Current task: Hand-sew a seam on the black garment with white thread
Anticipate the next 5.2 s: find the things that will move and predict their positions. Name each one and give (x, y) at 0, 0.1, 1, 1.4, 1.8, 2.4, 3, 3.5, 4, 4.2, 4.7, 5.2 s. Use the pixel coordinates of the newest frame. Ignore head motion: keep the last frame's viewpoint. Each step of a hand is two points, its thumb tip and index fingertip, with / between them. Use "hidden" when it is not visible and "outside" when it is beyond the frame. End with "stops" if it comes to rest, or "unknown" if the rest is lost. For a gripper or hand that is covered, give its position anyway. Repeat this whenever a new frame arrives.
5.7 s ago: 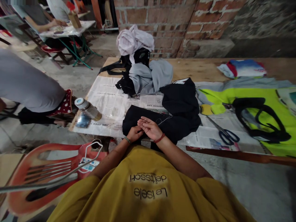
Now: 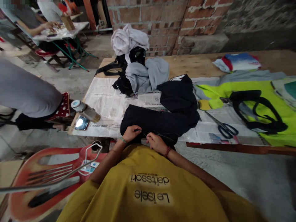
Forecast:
needle with white thread: (158, 134) (158, 135) (157, 136) (157, 134) (151, 132) (144, 130) (144, 130) (142, 130) (142, 126) (143, 125) (156, 114) (168, 113)
right hand: (149, 138)/(146, 140) (148, 138)/(146, 139) (145, 134)/(143, 137) (144, 132)/(142, 133) (149, 133)/(147, 133) (143, 131)/(141, 130) (142, 126)/(143, 127) (140, 127)/(141, 127) (146, 114)/(146, 115) (143, 124)/(142, 126) (172, 94)/(168, 97) (194, 85)/(190, 87)

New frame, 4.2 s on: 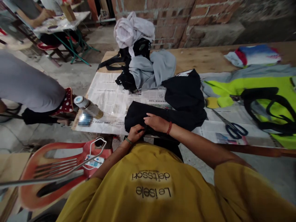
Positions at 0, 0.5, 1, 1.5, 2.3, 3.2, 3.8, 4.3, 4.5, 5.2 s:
needle with white thread: (147, 123) (160, 111) (173, 110) (168, 112) (172, 109) stops
left hand: (144, 130)/(145, 131) (143, 130)/(144, 131) (144, 130)/(145, 130) (144, 130)/(145, 130) (144, 130)/(145, 130) (136, 127)/(137, 128) (128, 124)/(130, 119) (148, 130)/(150, 127) (146, 130)/(147, 130) (147, 132)/(146, 131)
right hand: (147, 122)/(146, 124) (178, 91)/(174, 94) (205, 81)/(199, 83) (148, 127)/(147, 126) (192, 87)/(191, 83) (166, 128)/(165, 130) (166, 129)/(166, 131) (167, 130)/(166, 132) (169, 129)/(166, 128) (152, 127)/(149, 127)

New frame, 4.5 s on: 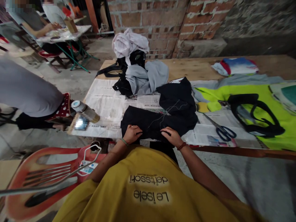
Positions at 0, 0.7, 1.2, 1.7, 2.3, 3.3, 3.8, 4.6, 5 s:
needle with white thread: (164, 113) (164, 113) (164, 113) (165, 113) (164, 113) (164, 113) (163, 114) (163, 116) (160, 124)
right hand: (162, 132)/(160, 131) (146, 130)/(144, 130) (148, 131)/(144, 132) (146, 130)/(142, 131) (142, 129)/(143, 129) (141, 128)/(143, 131) (141, 130)/(141, 132) (150, 128)/(150, 128) (158, 119)/(157, 117)

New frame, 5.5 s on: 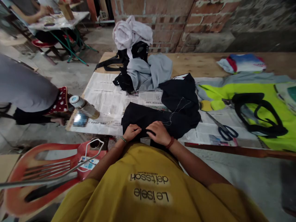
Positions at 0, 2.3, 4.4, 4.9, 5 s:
needle with white thread: (170, 117) (165, 114) hidden (159, 128) (160, 128)
right hand: (148, 131)/(147, 128) (144, 108)/(143, 107) unknown

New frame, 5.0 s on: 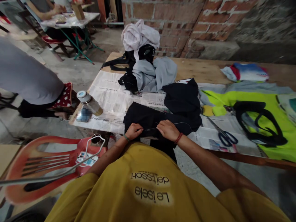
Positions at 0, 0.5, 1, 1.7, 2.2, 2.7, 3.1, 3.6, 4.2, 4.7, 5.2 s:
needle with white thread: (162, 128) (160, 129) (162, 129) (157, 126) (155, 126) (162, 116) (169, 110) (170, 120) (169, 122) stops
right hand: (157, 127)/(159, 129) (156, 130)/(158, 127) (170, 114)/(171, 116) (156, 124)/(156, 125) (153, 127)/(153, 128) (167, 111)/(167, 113) (184, 98)/(184, 95) (155, 128)/(150, 123) (144, 136)/(143, 139) (144, 135)/(142, 137) (143, 134)/(143, 137)

